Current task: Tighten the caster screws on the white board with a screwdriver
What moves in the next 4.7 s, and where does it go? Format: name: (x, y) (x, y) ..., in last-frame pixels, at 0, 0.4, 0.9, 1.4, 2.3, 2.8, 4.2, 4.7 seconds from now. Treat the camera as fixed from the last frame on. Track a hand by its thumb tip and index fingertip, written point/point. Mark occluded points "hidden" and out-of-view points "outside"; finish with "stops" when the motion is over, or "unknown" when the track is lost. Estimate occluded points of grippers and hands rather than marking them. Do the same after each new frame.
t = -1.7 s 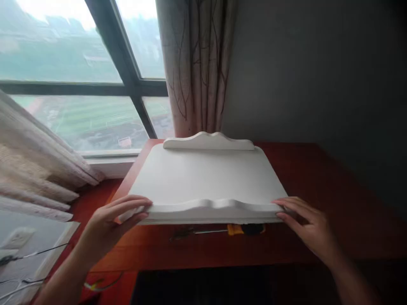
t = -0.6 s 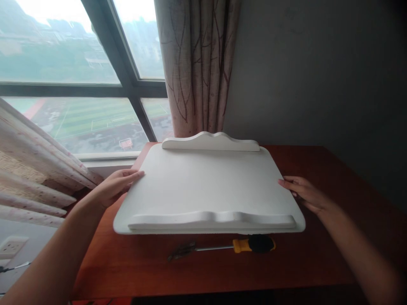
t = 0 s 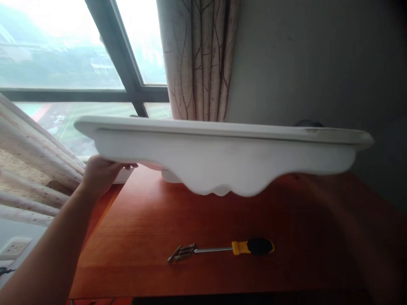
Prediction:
yellow and black screwdriver: (237, 248) (237, 248) (237, 248) (237, 248) (237, 248) (237, 248) (245, 246) (254, 240)

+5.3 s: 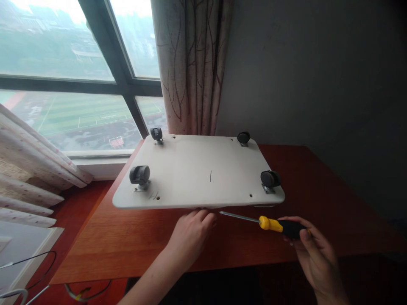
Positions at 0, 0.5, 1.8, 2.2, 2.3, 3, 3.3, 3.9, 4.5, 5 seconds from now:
yellow and black screwdriver: (265, 223) (308, 206) hidden (306, 188) (300, 183) (284, 179) (282, 179) (280, 177) (277, 179) (277, 180)
left hand: (209, 222)/(214, 222) (250, 196)/(256, 197) (252, 195)/(258, 189) (249, 197)/(259, 192) (247, 197)/(260, 191) (243, 198)/(258, 192) (244, 196)/(258, 191) (227, 226)/(242, 214) (205, 251)/(222, 236) (201, 258)/(218, 243)
right hand: (301, 228)/(290, 219) (358, 224)/(342, 214) unknown

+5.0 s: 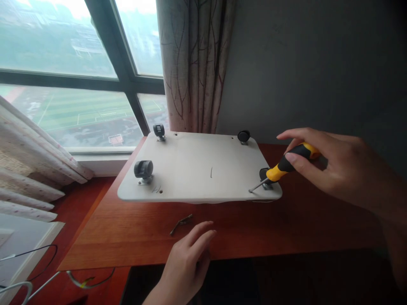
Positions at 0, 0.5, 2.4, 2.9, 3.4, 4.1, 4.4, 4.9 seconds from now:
yellow and black screwdriver: (274, 174) (274, 173) hidden hidden (262, 222) (254, 226) (252, 226) (252, 211)
small metal screw: (174, 229) (174, 229) (172, 231) (186, 233) (204, 236) (210, 240) (209, 240) (221, 231)
left hand: (201, 249)/(217, 235) (196, 255)/(214, 240) (172, 233)/(170, 232) (165, 229)/(171, 225) (204, 236)/(211, 226) (211, 239)/(218, 232) (207, 240)/(215, 233) (219, 230)/(225, 224)

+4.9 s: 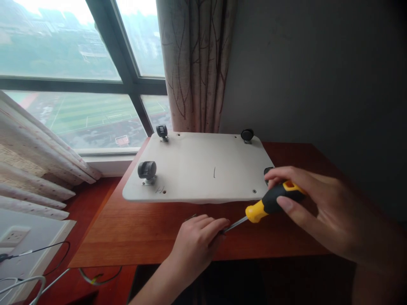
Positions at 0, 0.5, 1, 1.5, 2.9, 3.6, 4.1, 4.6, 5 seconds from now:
yellow and black screwdriver: (256, 212) (244, 108) (244, 108) (243, 112) (245, 112) (245, 113) (243, 113) (245, 112) (248, 114)
small metal screw: (224, 231) (234, 132) (238, 128) (235, 135) stops
left hand: (222, 230)/(229, 224) (233, 136)/(236, 131) (236, 133)/(239, 128) (232, 139)/(235, 134) (180, 216)/(185, 203) stops
right hand: (277, 198)/(266, 180) (242, 87)/(243, 80) (238, 91)/(241, 87) (238, 95)/(243, 92) (243, 96)/(245, 90) (243, 97)/(246, 92) (241, 99)/(237, 95) (246, 96)/(245, 95) (253, 94)/(248, 96)

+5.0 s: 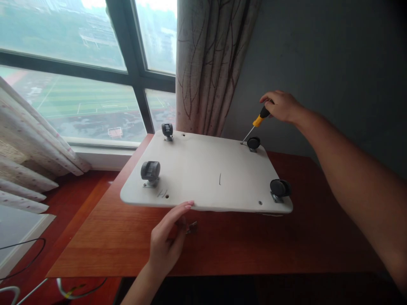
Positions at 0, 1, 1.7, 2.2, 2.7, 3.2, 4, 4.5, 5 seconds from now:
right hand: (265, 104)/(259, 104) (255, 107)/(258, 102) (262, 109)/(256, 104) (259, 107)/(259, 101) (259, 106)/(262, 102) (256, 106)/(263, 103) (258, 110)/(254, 102) (255, 107)/(261, 103) (255, 106)/(262, 104)

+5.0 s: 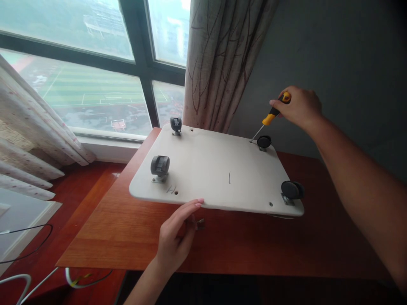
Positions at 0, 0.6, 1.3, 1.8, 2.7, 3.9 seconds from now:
yellow and black screwdriver: (268, 119) (268, 120) (278, 111) (281, 235) (259, 239) (256, 245)
small metal screw: hidden hidden hidden hidden (193, 227) (177, 188)
left hand: (191, 220)/(201, 207) (191, 221)/(201, 208) (192, 221)/(201, 207) (192, 231)/(202, 220) (190, 231)/(194, 229) (176, 191)/(178, 182)
right hand: (270, 102)/(277, 100) (272, 102)/(278, 101) (292, 89)/(299, 88) (325, 223)/(316, 214) (288, 229)/(283, 221) (287, 234)/(279, 226)

